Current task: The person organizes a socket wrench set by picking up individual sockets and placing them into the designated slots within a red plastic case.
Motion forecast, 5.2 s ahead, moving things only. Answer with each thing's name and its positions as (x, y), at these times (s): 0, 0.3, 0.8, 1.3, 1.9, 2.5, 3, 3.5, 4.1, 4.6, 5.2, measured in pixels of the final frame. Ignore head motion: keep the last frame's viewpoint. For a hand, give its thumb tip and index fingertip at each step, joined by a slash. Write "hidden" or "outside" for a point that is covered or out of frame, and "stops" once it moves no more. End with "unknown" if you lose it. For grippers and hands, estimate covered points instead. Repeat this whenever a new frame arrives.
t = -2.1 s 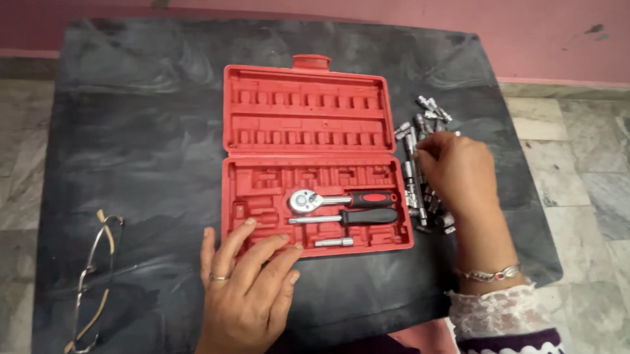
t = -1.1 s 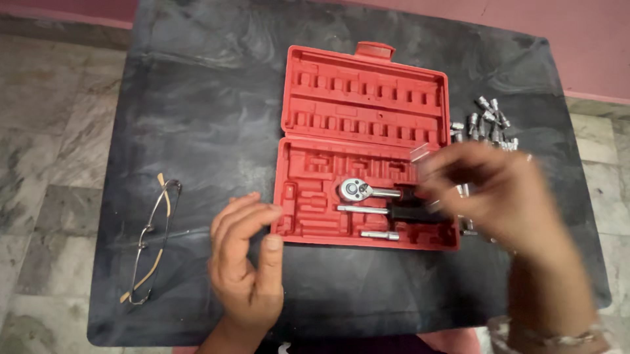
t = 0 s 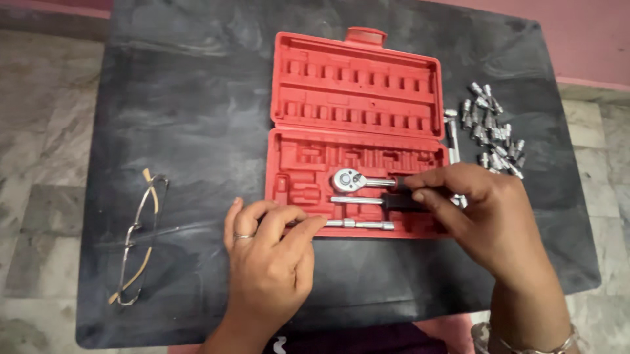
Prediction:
medium chrome extension bar: (319, 223) (324, 224) (316, 225) (312, 221) (290, 217) (310, 219) (316, 221) (324, 221) (316, 218) (320, 221) (323, 222)
short chrome extension bar: (375, 225) (375, 225) (368, 225) (361, 228) (377, 221) (374, 221) (375, 222) (382, 220) (379, 217) (377, 220) (379, 223)
long flexible extension bar: (455, 155) (455, 155) (455, 155) (455, 155) (455, 155) (455, 155) (455, 155) (455, 155) (455, 155) (455, 155) (457, 169)
left hand: (309, 239)/(320, 219) (336, 249)/(353, 222) (307, 236)/(320, 214) (325, 238)/(328, 212) (282, 206)/(288, 195) (298, 228)/(315, 215) (287, 239)/(309, 215) (306, 232)/(327, 207) (264, 229)/(256, 195) (280, 227)/(276, 202) (279, 224)/(277, 201)
right hand: (421, 196)/(414, 180) (414, 219)/(408, 206) (365, 235)/(363, 211) (345, 231)/(348, 215) (402, 209)/(398, 193) (394, 214)/(395, 202) (391, 218)/(389, 209) (422, 222)/(426, 206) (561, 226)/(530, 188) (480, 158)/(483, 152) (450, 148)/(456, 148)

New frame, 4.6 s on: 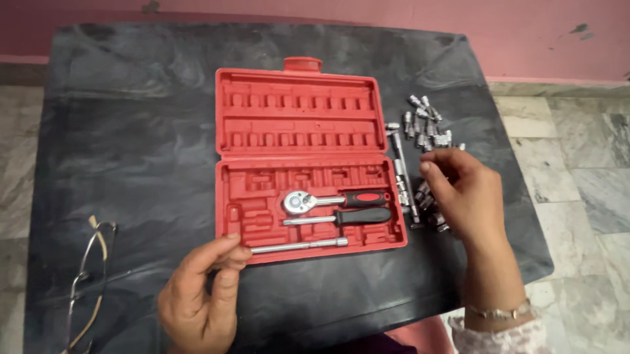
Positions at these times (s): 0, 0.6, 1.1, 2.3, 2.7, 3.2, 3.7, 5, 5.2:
long flexible extension bar: (406, 177) (408, 179) (459, 158) (286, 235) (292, 234) (293, 233) (295, 232) stops
left hand: (233, 261)/(227, 237) (230, 259)/(225, 237) (228, 253)/(219, 237) (231, 239)/(233, 224) (240, 239)/(246, 227) (243, 242)/(251, 229) (243, 239)/(247, 228) (255, 239)/(263, 219) (268, 241)/(273, 232)
right hand: (427, 167)/(430, 160) (403, 159)/(410, 158) (486, 134)/(511, 93) (315, 241)/(313, 230) (372, 215)/(371, 208) (349, 232)/(346, 223) (402, 206)/(402, 199) (429, 210)/(428, 204) (431, 211)/(432, 206)

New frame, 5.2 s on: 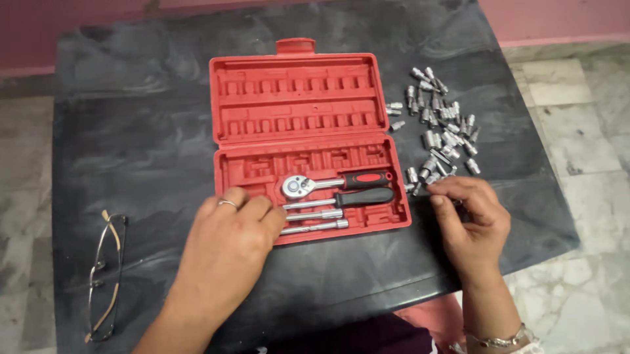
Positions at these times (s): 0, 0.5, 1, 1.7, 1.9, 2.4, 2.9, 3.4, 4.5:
long flexible extension bar: (294, 217) (327, 216) (363, 211) (351, 211) (346, 211) (347, 209) (351, 214) (349, 215) (354, 211)
left hand: (266, 230)/(271, 221) (307, 224)/(302, 221) (337, 218)/(340, 213) (305, 217)/(303, 209) (302, 218)/(300, 212) (265, 194)/(267, 180) (288, 218)/(294, 211) (284, 219)/(288, 213) (306, 219)/(308, 210)
right hand: (435, 194)/(436, 188) (430, 195)/(431, 188) (420, 203)/(421, 195) (399, 206)/(408, 205) (396, 207)/(403, 208) (431, 204)/(447, 186) (392, 216)/(396, 202) (395, 219)/(405, 194) (413, 210)/(415, 203)

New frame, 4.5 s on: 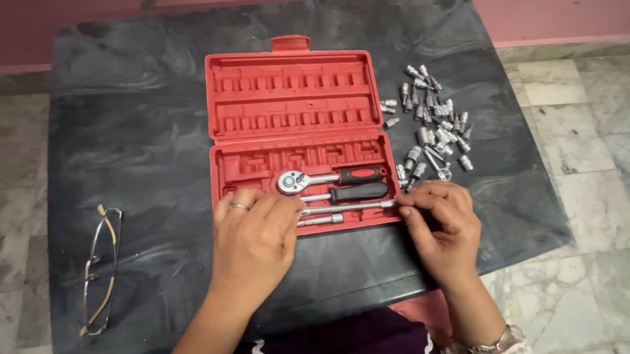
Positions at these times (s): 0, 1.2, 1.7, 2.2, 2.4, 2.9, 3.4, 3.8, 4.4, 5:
long flexible extension bar: (344, 207) (420, 145) (392, 145) (405, 147) stops
chrome sliding T-handle: hidden hidden hidden (452, 185) (449, 182) (429, 196) (350, 207) (351, 204) (356, 208) (357, 210)
left hand: (296, 216)/(298, 206) (282, 220)/(279, 206) (285, 220)/(287, 210) (281, 222)/(284, 210) (280, 222)/(283, 212) (282, 218)/(282, 210) (281, 220)/(280, 212) (302, 222)/(306, 208) (323, 212)/(317, 211) (333, 219)/(323, 213)
right hand: (404, 207)/(406, 199) (430, 166)/(428, 139) (407, 166)/(402, 145) (453, 192)/(457, 177) (455, 190)/(461, 185) (443, 206)/(444, 195) (368, 215)/(367, 204) (411, 210)/(408, 190) (396, 208)/(398, 198) (376, 212)/(377, 202)

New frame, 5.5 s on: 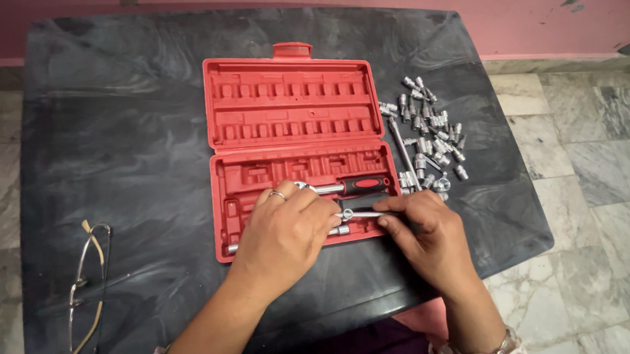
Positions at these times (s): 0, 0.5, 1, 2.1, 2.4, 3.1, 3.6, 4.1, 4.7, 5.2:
chrome sliding T-handle: (354, 214) (362, 209) (361, 217) (344, 215) (324, 207) (328, 220) (349, 215) (357, 215) (364, 229) (356, 216)
left hand: (337, 221)/(332, 216) (338, 213)/(337, 210) (347, 227)/(345, 217) (308, 221)/(315, 213) (286, 207)/(285, 205) (287, 227)/(284, 223) (319, 225)/(322, 220) (347, 219)/(357, 208) (363, 235)/(361, 226) (357, 225)/(356, 210)
right hand: (380, 219)/(380, 206) (416, 209)/(390, 197) (397, 213)/(399, 205) (385, 211)/(387, 205) (366, 216)/(362, 201) (406, 207)/(406, 198) (385, 221)/(382, 201) (379, 219)/(381, 207) (394, 224)/(398, 218) (381, 213)/(387, 206)

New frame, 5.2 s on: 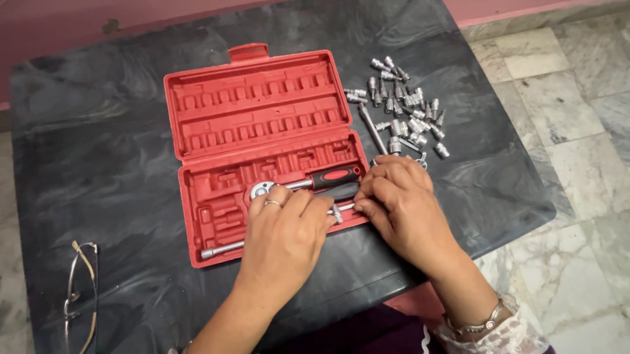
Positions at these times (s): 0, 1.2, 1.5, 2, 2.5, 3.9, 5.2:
left hand: (331, 220)/(328, 205) (274, 238)/(276, 225) (281, 243)/(284, 228) (288, 238)/(291, 221) (291, 237)/(294, 215) (283, 226)/(294, 217) (335, 261)/(327, 203)
right hand: (359, 205)/(364, 197) (390, 207)/(389, 192) (388, 208)/(387, 195) (373, 216)/(370, 203) (367, 216)/(366, 203) (369, 212)/(370, 204) (390, 243)/(426, 178)

